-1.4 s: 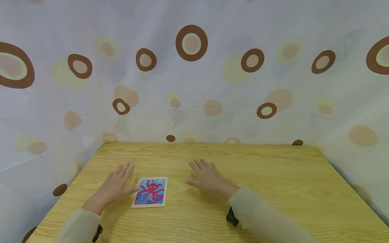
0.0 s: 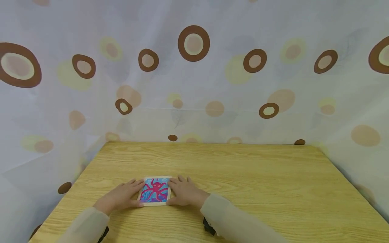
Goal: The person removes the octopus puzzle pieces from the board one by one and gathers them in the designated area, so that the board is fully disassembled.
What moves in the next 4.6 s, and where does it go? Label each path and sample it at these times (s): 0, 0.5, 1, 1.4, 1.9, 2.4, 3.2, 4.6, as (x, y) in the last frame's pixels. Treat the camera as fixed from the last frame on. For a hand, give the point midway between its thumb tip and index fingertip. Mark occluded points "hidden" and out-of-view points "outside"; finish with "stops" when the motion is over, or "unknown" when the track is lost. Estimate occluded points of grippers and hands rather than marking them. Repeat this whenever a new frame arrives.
wooden octopus puzzle board: (156, 191) (170, 191) (198, 193) (215, 196) (218, 197) stops
light blue corner puzzle piece: (149, 182) (162, 182) (189, 184) (206, 186) stops
blue edge puzzle piece with octopus head: (157, 182) (170, 182) (198, 184) (214, 186) stops
light blue corner puzzle piece: (165, 182) (179, 182) (206, 184) (222, 186) (225, 188) hidden hidden hidden
blue edge puzzle piece with red tentacles: (147, 190) (161, 190) (189, 192) (206, 194) (208, 196) stops
red octopus body puzzle piece: (156, 190) (170, 190) (198, 191) (215, 194) (218, 195) stops
blue edge puzzle piece with red tentacles: (164, 190) (178, 191) (207, 192) (224, 194) (227, 196) stops
left hand: (152, 191) (166, 191) (193, 193) (209, 195) (209, 199) stops
right hand: (172, 189) (186, 190) (213, 191) (229, 193) (232, 194) (217, 183) (213, 185) (212, 184)

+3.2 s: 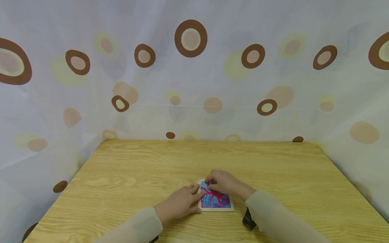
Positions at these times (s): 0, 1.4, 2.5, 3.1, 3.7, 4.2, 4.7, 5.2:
light blue corner puzzle piece: (205, 186) (206, 185) (206, 184) (227, 175) (250, 180) stops
right hand: (211, 183) (209, 182) (212, 180) (232, 172) (254, 175) (255, 177) (254, 174) (240, 165)

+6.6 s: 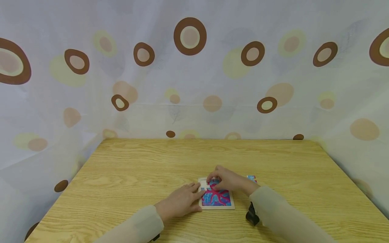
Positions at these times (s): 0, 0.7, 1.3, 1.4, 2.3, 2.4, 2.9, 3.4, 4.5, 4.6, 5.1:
blue edge puzzle piece with octopus head: (214, 183) (216, 182) (239, 167) (245, 167) (278, 180) stops
right hand: (214, 183) (217, 176) (243, 162) (247, 162) (279, 174) (279, 174) (276, 170) (250, 163) (224, 183) (224, 183) (227, 175)

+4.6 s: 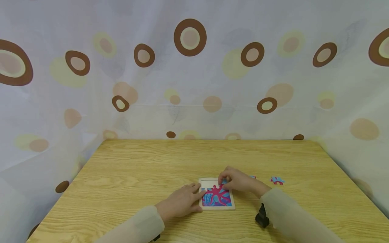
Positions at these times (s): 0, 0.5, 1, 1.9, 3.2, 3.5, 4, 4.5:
light blue corner puzzle piece: (224, 184) (224, 182) (245, 174) (304, 180) (308, 182) stops
right hand: (224, 183) (227, 176) (247, 168) (302, 171) (282, 160) (255, 162) (219, 182) (211, 188)

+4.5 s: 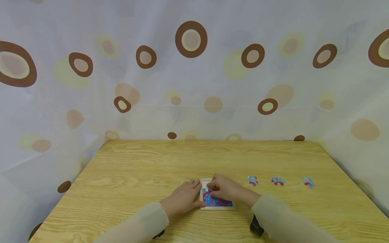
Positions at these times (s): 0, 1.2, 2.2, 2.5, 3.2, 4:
blue edge puzzle piece with red tentacles: (207, 192) (208, 193) (254, 196) (263, 206) (262, 210) (262, 210)
right hand: (212, 188) (214, 186) (256, 189) (265, 197) (258, 190) (220, 185)

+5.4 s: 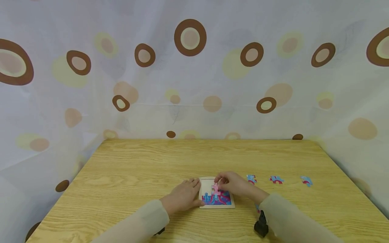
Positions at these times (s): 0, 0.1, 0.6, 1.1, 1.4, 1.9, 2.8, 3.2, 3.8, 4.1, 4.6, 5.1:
red octopus body puzzle piece: (216, 190) (217, 189) (238, 187) (284, 202) (295, 209) (296, 209) hidden hidden hidden hidden hidden hidden
right hand: (220, 182) (220, 181) (242, 178) (284, 192) (293, 197) (293, 197) (242, 180) (228, 186) (227, 189) (228, 188) (229, 189) (230, 191)

